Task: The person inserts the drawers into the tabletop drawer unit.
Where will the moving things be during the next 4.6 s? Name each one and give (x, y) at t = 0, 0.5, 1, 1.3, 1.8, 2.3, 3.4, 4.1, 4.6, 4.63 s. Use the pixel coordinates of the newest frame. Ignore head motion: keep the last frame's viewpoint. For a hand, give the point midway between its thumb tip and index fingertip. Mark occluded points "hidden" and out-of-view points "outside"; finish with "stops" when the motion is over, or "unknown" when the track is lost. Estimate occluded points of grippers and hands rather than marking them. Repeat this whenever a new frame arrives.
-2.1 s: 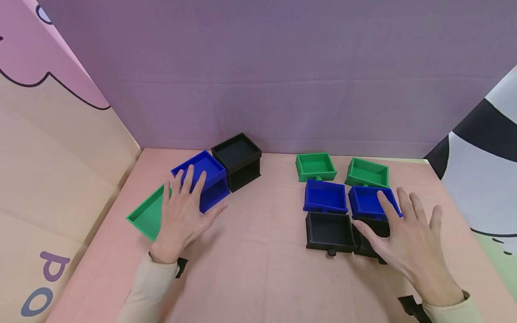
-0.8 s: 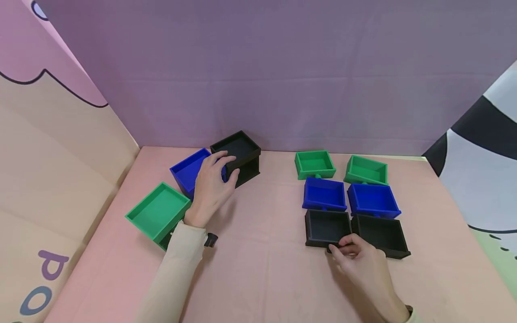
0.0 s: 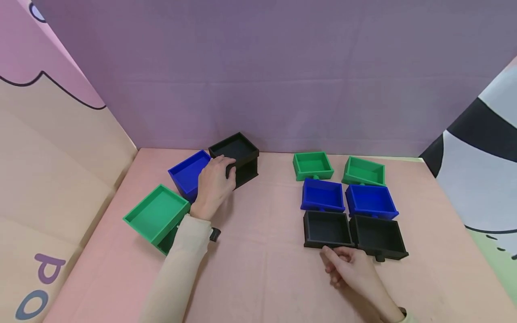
black drawer: (327, 229) (323, 229) (315, 229) (310, 226) (301, 214) (287, 203) (269, 192) (262, 186) (256, 185) (256, 184)
right hand: (330, 251) (325, 248) (319, 247) (315, 245) (308, 232) (296, 220) (281, 209) (274, 201) (268, 200) (268, 200)

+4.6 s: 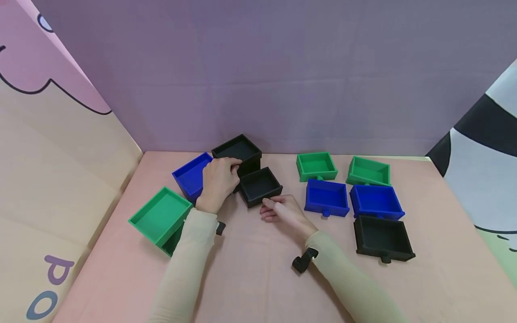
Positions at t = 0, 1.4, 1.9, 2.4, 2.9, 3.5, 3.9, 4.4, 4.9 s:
black drawer: (259, 186) (252, 184) (251, 183) (250, 183) (249, 181) (249, 180) (248, 179) stops
right hand: (272, 201) (271, 195) (268, 196) (268, 195) (268, 191) (268, 192) (266, 189) (264, 187) (262, 185)

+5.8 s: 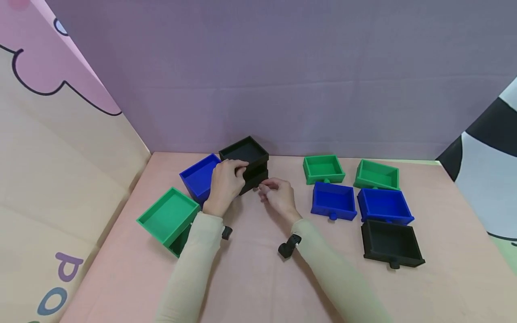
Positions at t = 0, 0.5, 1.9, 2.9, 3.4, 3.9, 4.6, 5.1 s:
black drawer: (392, 243) (392, 243) (392, 243) (392, 242) (391, 243) (386, 245) (376, 234) (360, 228)
right hand: (270, 184) (285, 192) (400, 248) (399, 259) (399, 260) (401, 259) (388, 250) (376, 244)

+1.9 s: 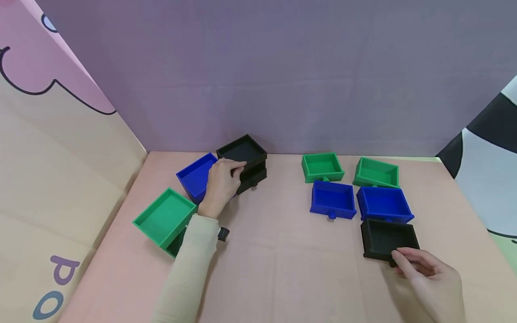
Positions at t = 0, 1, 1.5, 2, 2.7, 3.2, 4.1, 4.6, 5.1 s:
black drawer: (390, 240) (391, 241) (391, 241) (385, 244) (375, 233) (360, 228) (330, 220) (317, 216) (307, 209)
right hand: (400, 247) (399, 258) (399, 258) (401, 258) (388, 250) (375, 243) (349, 235) (335, 230) (325, 223)

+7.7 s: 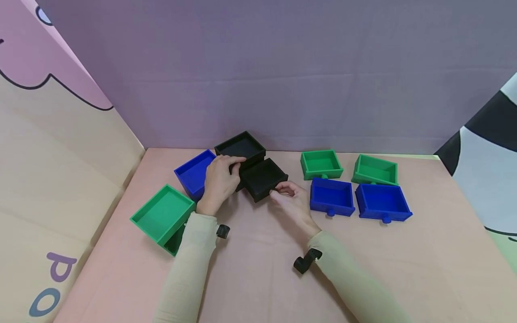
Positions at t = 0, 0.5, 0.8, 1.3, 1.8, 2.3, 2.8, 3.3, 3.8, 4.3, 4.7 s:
black drawer: (263, 179) (261, 179) (260, 177) (258, 175) (256, 175) (256, 174) (255, 173) stops
right hand: (283, 190) (280, 189) (280, 188) (277, 188) (275, 188) (276, 186) (273, 185) (276, 188) (276, 188) stops

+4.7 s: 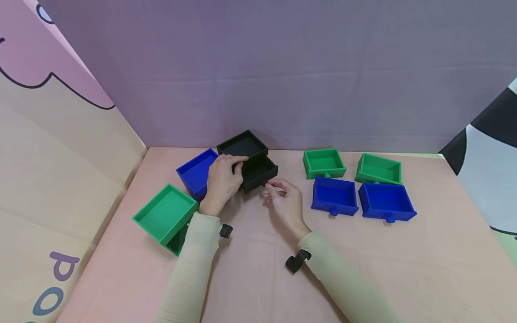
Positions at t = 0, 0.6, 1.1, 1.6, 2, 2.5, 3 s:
right hand: (275, 184) (274, 182) (274, 181) (269, 177) (268, 174) (265, 171) (273, 169)

